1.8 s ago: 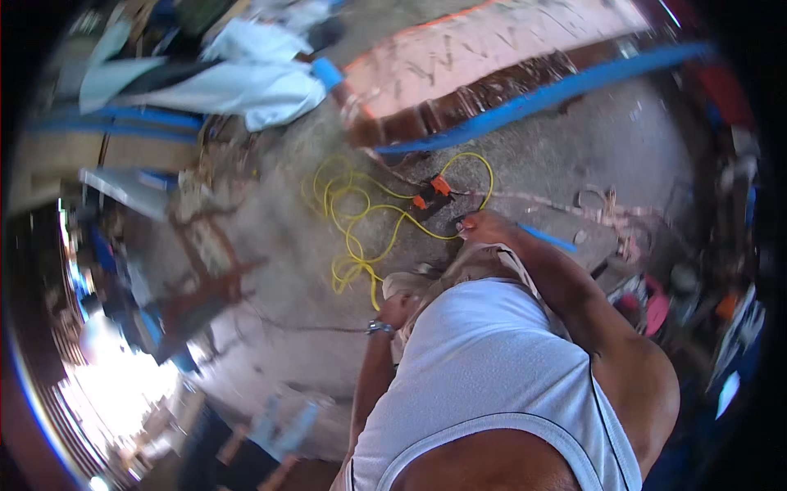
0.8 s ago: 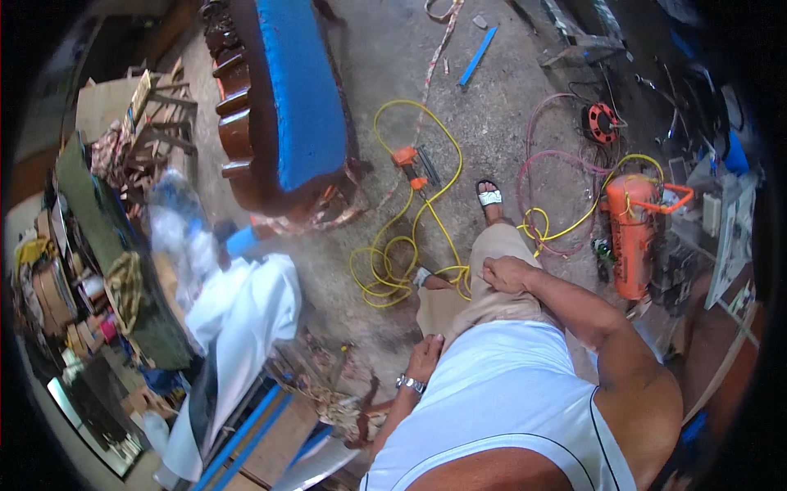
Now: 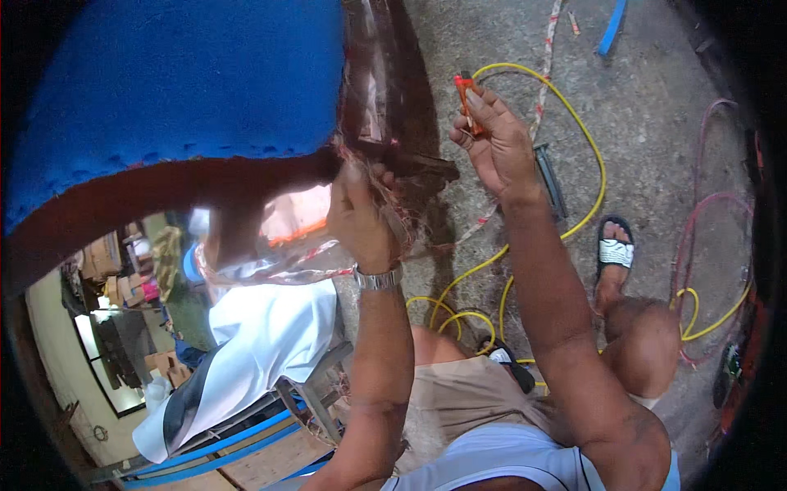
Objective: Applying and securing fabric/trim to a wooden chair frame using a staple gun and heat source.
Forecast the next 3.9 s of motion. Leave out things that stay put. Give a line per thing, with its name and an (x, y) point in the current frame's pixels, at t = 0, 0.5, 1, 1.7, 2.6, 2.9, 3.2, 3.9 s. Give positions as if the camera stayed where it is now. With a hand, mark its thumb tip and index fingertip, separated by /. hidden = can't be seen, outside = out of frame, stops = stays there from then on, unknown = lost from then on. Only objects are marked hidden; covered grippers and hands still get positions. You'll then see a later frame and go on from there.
orange lighter: (467, 101) (439, 140) (425, 130) (425, 147) (389, 153) (386, 128) (372, 107) (375, 152)
long red-and-white patterned fabric trim strip: (375, 184) (363, 178) (367, 196) (337, 202) (323, 223) (326, 222) stops
left hand: (345, 169)/(358, 158) (352, 159)/(342, 161) (323, 238)/(300, 224) (352, 230)/(342, 217) (322, 271)/(320, 257) (327, 274)/(318, 257) (330, 278)/(327, 263) (331, 282)/(327, 266)
right hand: (477, 99)/(468, 89) (441, 148)/(429, 138) (416, 139)/(409, 129) (411, 151)/(407, 145) (373, 164)/(378, 150) (370, 126)/(392, 105) (362, 121)/(381, 85) (372, 151)/(381, 114)

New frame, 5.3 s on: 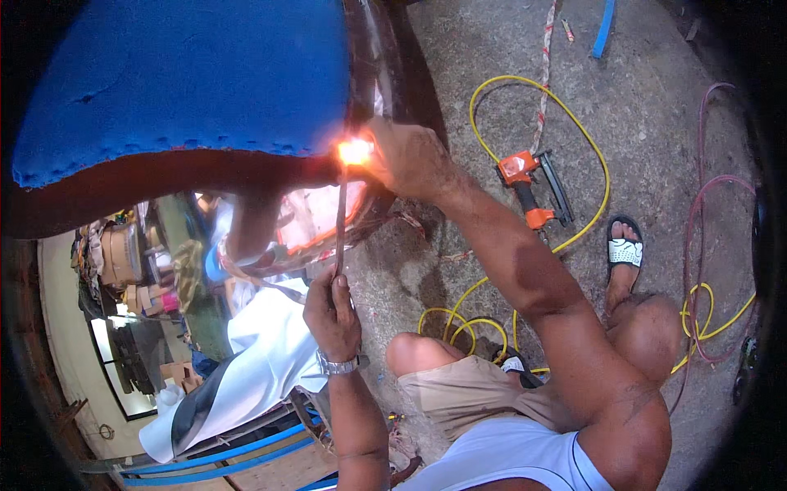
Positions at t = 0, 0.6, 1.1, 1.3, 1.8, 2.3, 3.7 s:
orange lighter: (369, 152) (366, 192) (374, 243) (374, 237) (377, 236) (385, 212) (394, 163)
long red-and-white patterned fabric trim strip: (341, 227) (347, 233) (348, 233) (350, 236) (351, 234) (345, 231) (363, 231)
left hand: (339, 280)/(335, 271) (351, 287)/(347, 287) (350, 286)/(346, 285) (353, 286)/(349, 287) (353, 291)/(349, 288) (343, 283)/(342, 283) (370, 289)/(363, 286)
right hand: (363, 154)/(371, 133) (367, 197)/(374, 176) (371, 247)/(373, 225) (372, 245)/(374, 222) (374, 247)/(377, 221) (371, 226)/(375, 198) (373, 176)/(381, 150)

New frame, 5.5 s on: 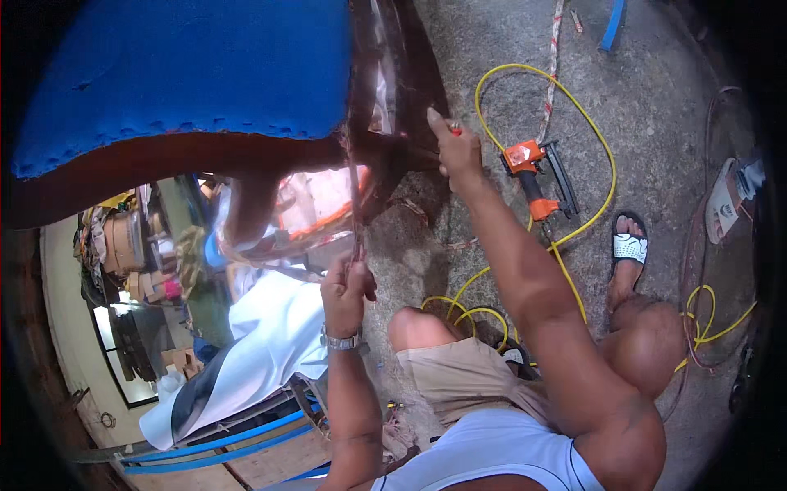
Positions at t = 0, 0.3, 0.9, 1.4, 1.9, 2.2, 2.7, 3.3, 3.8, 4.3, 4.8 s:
orange lighter: (455, 130) (412, 149) (377, 162) (370, 146) (395, 234) (386, 226) hidden hidden (462, 236) (426, 225) (393, 226)
long red-and-white patterned fabric trim strip: (357, 209) (349, 205) (355, 215) (354, 217) (382, 264) (313, 274) (397, 268) (370, 265) (402, 269) (378, 262) (370, 275)
left hand: (353, 261)/(361, 258) (348, 268)/(342, 246) (356, 274)/(355, 246) (357, 274)/(351, 256) (374, 320)/(366, 312) (204, 346)/(202, 341) (336, 362)/(339, 358) (351, 258)/(378, 266) (399, 313)/(413, 311) (375, 316)/(370, 315) (356, 326)/(348, 311)
right hand: (439, 113)/(441, 119) (394, 149)/(408, 146) (369, 162)/(374, 128) (363, 155)/(371, 124) (374, 253)/(367, 257) (376, 235)/(364, 249) (379, 267)/(375, 276) (438, 296)/(434, 301) (459, 226)/(463, 230) (402, 234)/(427, 221) (380, 237)/(383, 204)

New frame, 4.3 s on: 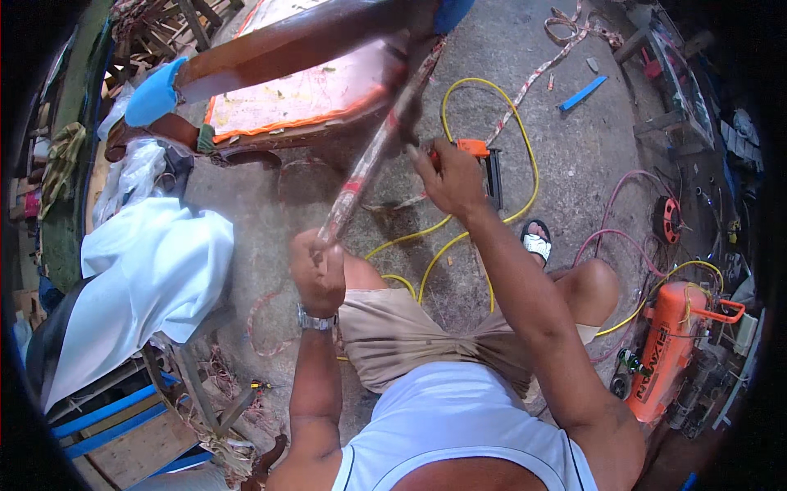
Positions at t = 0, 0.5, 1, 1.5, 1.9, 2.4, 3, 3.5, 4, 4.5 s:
orange lighter: (434, 157) (406, 144) (385, 181) (368, 211) (380, 190) (387, 209) (393, 229) (376, 195) (368, 210) (361, 217)
left hand: (328, 247)/(323, 243) (312, 251)/(300, 231) (318, 254)/(302, 236) (317, 254)/(301, 234) (316, 253)/(299, 235) (319, 253)/(303, 235) (318, 249)/(305, 234) (320, 255)/(299, 239) stops
right hand: (411, 156)/(428, 156) (386, 150)/(404, 121) (378, 193)/(385, 162) (362, 225)/(371, 198) (366, 199)/(380, 177) (361, 223)/(362, 205) (377, 238)/(391, 223) (371, 207)/(377, 172) (364, 223)/(372, 183) (360, 231)/(365, 190)

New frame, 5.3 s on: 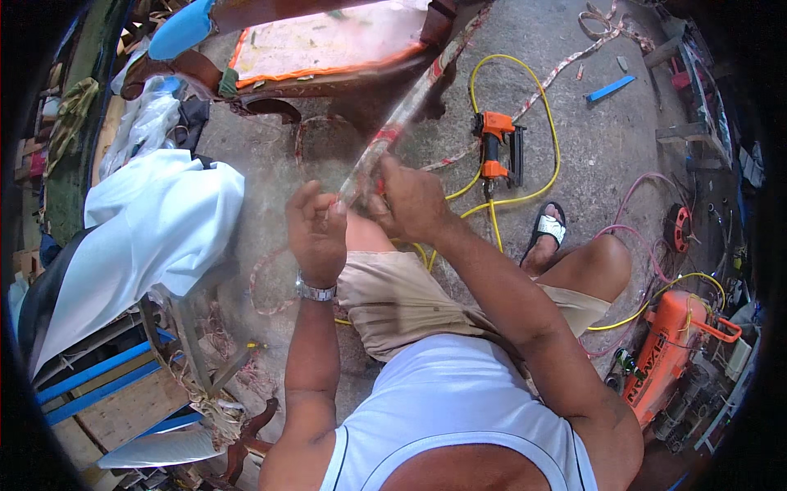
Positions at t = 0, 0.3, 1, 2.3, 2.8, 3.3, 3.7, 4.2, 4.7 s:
orange lighter: (379, 185) (365, 197) (414, 132) (451, 82) (464, 62) (486, 32) (460, 75) (425, 176) (413, 199)
long red-and-white patterned fabric trim strip: (389, 135) (385, 134) (378, 134) (381, 135) (379, 133) (380, 130) (372, 138) (395, 159) (371, 168)
left hand: (339, 205)/(311, 184) (334, 211)/(306, 190) (328, 218)/(299, 199) (333, 227)/(308, 210) (328, 225)/(305, 208) (328, 226)/(305, 211) (318, 221)/(314, 213) (347, 234)/(350, 232) (325, 239)/(319, 244)
right hand: (377, 196)/(385, 162) (367, 202)/(377, 171) (403, 139)/(421, 104) (443, 84)/(464, 58) (455, 65)/(479, 44) (480, 34)/(503, 21) (447, 85)/(468, 62) (411, 187)/(411, 175) (394, 202)/(404, 188)

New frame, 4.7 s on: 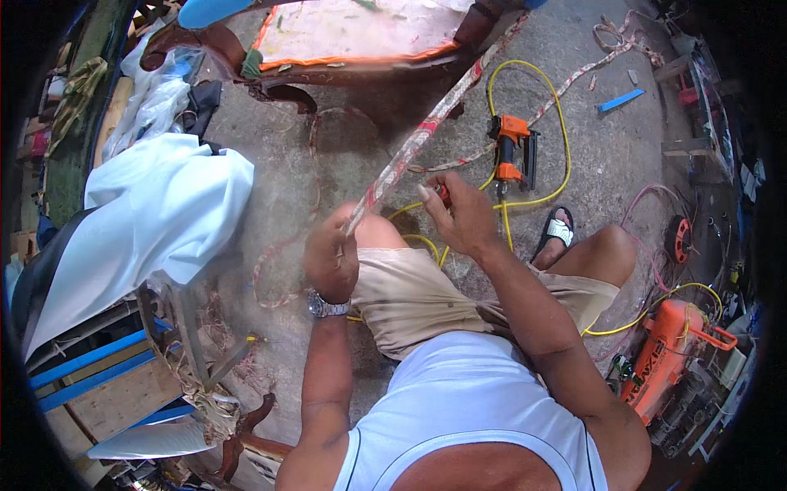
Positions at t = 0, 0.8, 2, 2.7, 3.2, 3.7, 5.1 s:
orange lighter: (441, 193) (380, 216) (428, 164) (357, 237) (364, 235) (343, 242) (347, 237)
long red-and-white patterned fabric trim strip: (401, 160) (397, 167) (385, 173) (377, 182) (376, 181) (371, 185) (362, 196)
left hand: (349, 229)/(343, 233) (341, 238)/(335, 237) (333, 243)/(329, 241) (332, 245)/(326, 243) (328, 242)/(323, 243) (323, 249)/(321, 247) (314, 262)/(307, 265)
right hand: (424, 195)/(433, 182) (377, 227)/(390, 205) (410, 173)/(424, 154) (350, 246)/(365, 224) (358, 239)/(370, 217) (342, 253)/(351, 232) (343, 244)/(351, 222)

